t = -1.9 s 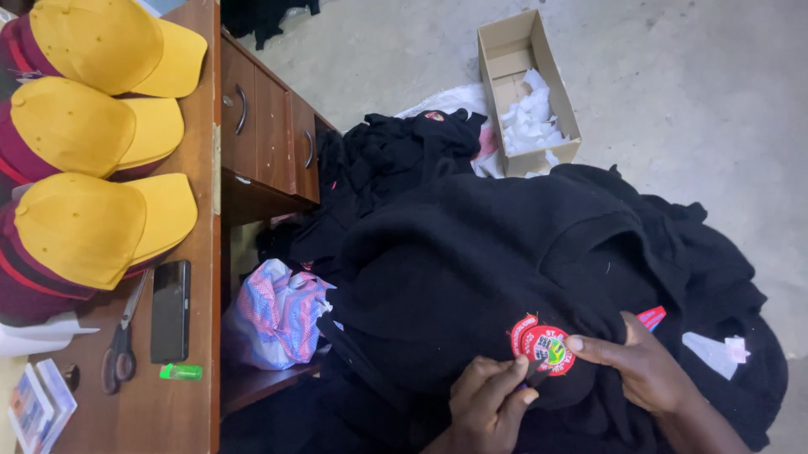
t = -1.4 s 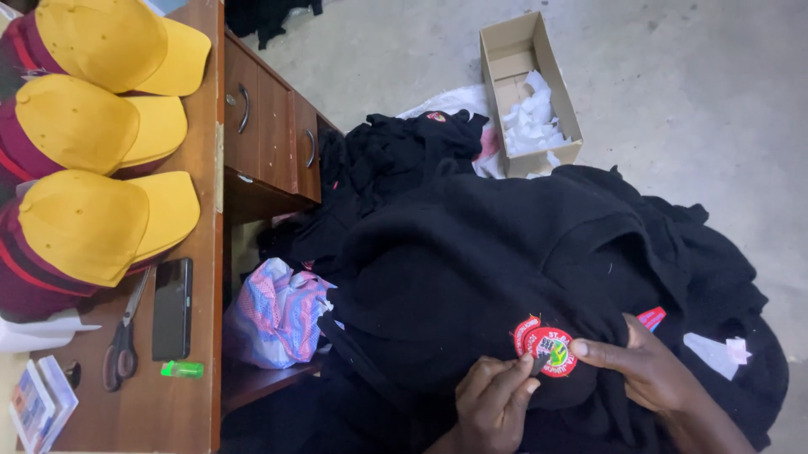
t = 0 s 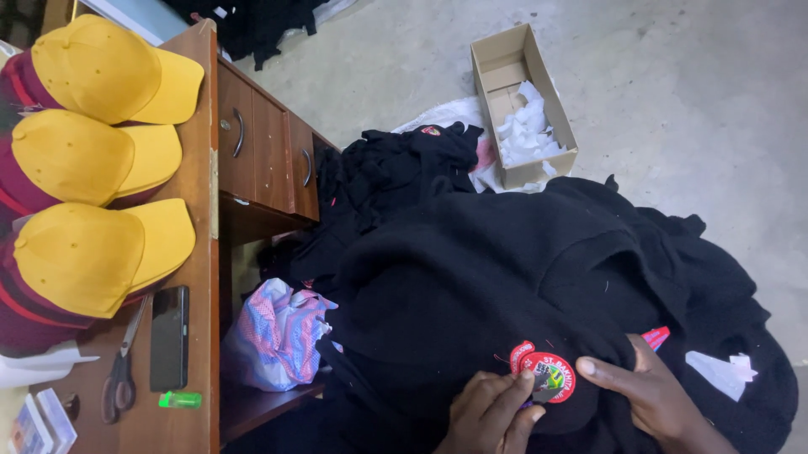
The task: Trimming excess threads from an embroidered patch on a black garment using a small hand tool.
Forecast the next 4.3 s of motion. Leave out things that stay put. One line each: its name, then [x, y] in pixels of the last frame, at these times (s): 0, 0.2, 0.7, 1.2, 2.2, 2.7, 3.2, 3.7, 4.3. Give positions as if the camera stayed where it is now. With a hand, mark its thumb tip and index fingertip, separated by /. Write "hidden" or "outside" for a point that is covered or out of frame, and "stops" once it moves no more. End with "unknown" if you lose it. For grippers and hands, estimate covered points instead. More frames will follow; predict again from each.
right hand: [573, 363]/[549, 351] [574, 364]/[550, 347] [573, 363]/[555, 345] [577, 369]/[560, 349] [587, 379]/[572, 352] [573, 363]/[558, 339] [572, 365]/[554, 349] [571, 366]/[556, 345] [575, 367]/[565, 361]

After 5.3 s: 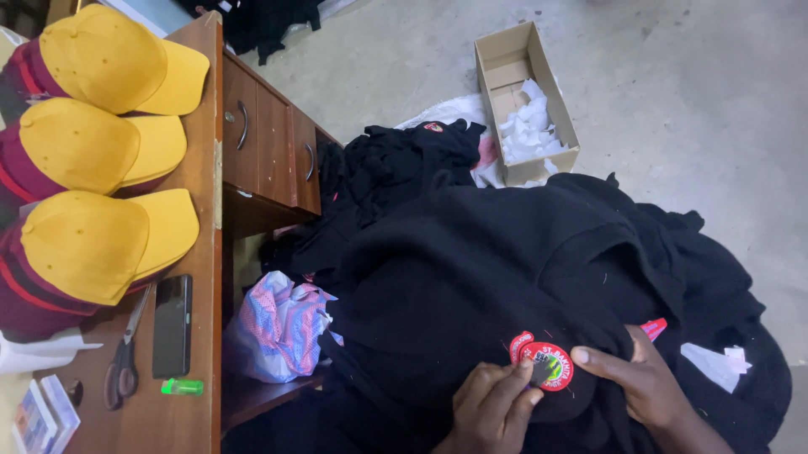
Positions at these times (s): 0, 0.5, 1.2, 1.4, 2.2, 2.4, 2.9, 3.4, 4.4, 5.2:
purple-handled thread snips: [535, 377] [538, 379] [540, 380] [541, 379] [539, 379] [537, 378] [538, 382] [522, 378] [508, 373] [513, 374]
left hand: [538, 387]/[530, 363] [537, 390]/[531, 363] [539, 393]/[534, 364] [540, 394]/[535, 363] [538, 393]/[533, 363] [534, 391]/[531, 365] [534, 392]/[534, 367] [525, 388]/[519, 360] [522, 384]/[517, 355] [528, 385]/[520, 349]
right hand: [575, 355]/[562, 333] [585, 370]/[571, 350] [569, 355]/[561, 340] [574, 359]/[562, 342] [564, 355]/[554, 342] [562, 355]/[553, 344] [563, 355]/[550, 338] [565, 352]/[547, 329] [569, 351]/[560, 325] [570, 356]/[559, 328]

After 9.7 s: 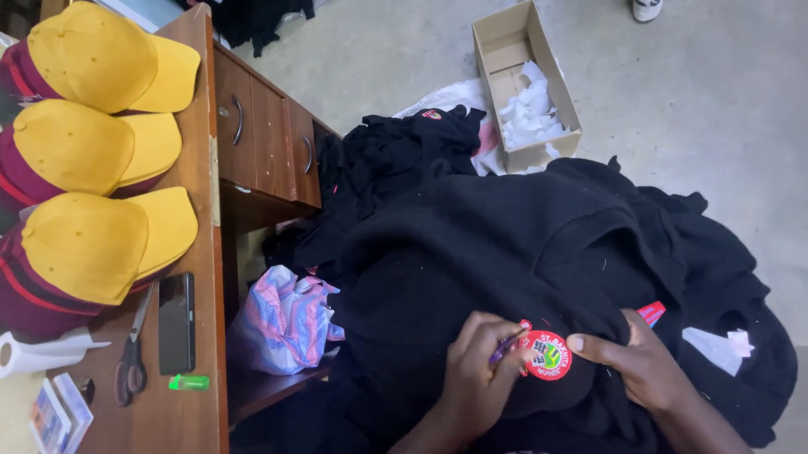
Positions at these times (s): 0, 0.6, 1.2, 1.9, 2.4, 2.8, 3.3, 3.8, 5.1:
purple-handled thread snips: [502, 351] [482, 345] [514, 361] [510, 353] [480, 339] [489, 356] [500, 378] [511, 399] [526, 393]
left hand: [525, 346]/[523, 334] [511, 340]/[513, 346] [521, 366]/[517, 344] [520, 355]/[517, 329] [502, 338]/[489, 306] [492, 367]/[485, 331] [435, 309]/[440, 280] [525, 394]/[512, 361] [535, 394]/[516, 365]
right hand: [566, 341]/[557, 329] [567, 341]/[553, 324] [568, 342]/[550, 313] [567, 343]/[550, 314] [548, 396]/[535, 338] [592, 359]/[576, 334] [606, 357]/[608, 353] [596, 369]/[586, 332] [607, 351]/[599, 328]

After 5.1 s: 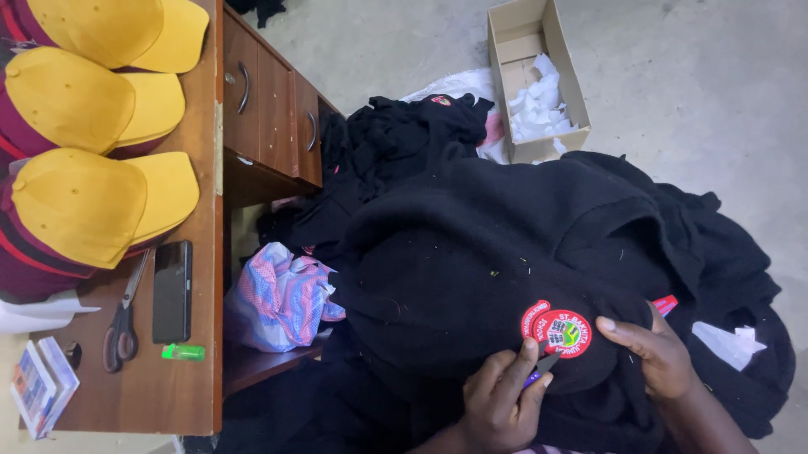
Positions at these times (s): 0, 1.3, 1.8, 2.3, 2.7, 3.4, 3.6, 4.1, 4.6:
purple-handled thread snips: [537, 372] [526, 363] [529, 366] [524, 359] [526, 351] [530, 343] [529, 341] [535, 336] [521, 347]
left hand: [545, 374]/[529, 344] [532, 365]/[521, 339] [534, 367]/[530, 343] [526, 361]/[533, 341] [523, 354]/[533, 338] [526, 348]/[533, 329] [531, 347]/[533, 324] [529, 346]/[540, 325] [533, 359]/[537, 331]
right hand: [609, 339]/[603, 317] [612, 357]/[610, 327] [598, 346]/[591, 321] [597, 343]/[591, 316] [608, 335]/[594, 317] [592, 323]/[581, 302] [592, 322]/[581, 300] [601, 340]/[591, 320] [593, 327]/[585, 298]

